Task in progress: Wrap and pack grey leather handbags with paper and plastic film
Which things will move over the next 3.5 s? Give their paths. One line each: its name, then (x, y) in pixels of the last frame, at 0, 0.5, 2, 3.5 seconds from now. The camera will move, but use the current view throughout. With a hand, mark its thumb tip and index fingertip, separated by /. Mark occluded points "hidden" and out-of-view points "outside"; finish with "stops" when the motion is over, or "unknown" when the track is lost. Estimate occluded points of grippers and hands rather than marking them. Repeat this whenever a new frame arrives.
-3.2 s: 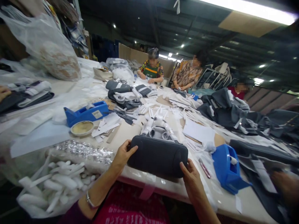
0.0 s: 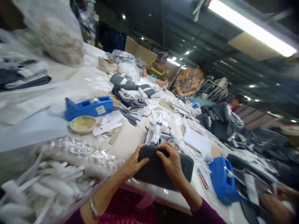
left hand: (149, 159)/(148, 146) (154, 150)/(149, 142) (154, 146)/(149, 143) (165, 141)/(164, 136)
right hand: (162, 152)/(162, 151) (190, 174)/(186, 170) (183, 157)/(183, 164) (174, 149)/(169, 150)

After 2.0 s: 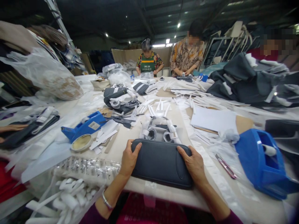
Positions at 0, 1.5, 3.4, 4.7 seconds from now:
left hand: (140, 143)/(138, 141) (154, 135)/(152, 129) (164, 154)/(165, 144) (166, 155)/(165, 145)
right hand: (179, 146)/(184, 154) (164, 141)/(160, 143) unknown

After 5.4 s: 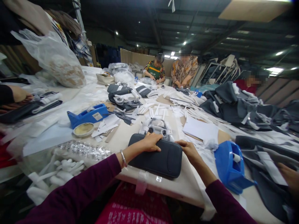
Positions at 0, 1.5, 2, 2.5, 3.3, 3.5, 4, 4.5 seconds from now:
white paper strip: (172, 141) hidden (159, 120) (159, 122) (156, 121) (158, 122) (157, 122) (157, 129)
left hand: (161, 152)/(162, 143) (156, 134)/(159, 131) (158, 134)/(161, 130) (158, 134)/(161, 130) (157, 134)/(161, 130) (157, 134)/(161, 130) (157, 134)/(161, 130) (154, 133)/(156, 124)
right hand: (176, 149)/(173, 148) (162, 144)/(159, 143) (161, 118)/(162, 120) (160, 113)/(160, 115) (158, 112)/(159, 113) (161, 116)/(162, 119) (164, 119)/(164, 119) (160, 141)/(156, 146)

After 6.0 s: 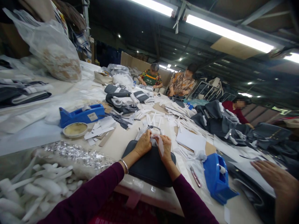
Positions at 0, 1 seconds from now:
white paper strip: (158, 142) (153, 146)
right hand: (157, 137)/(153, 138) (155, 147)/(155, 140)

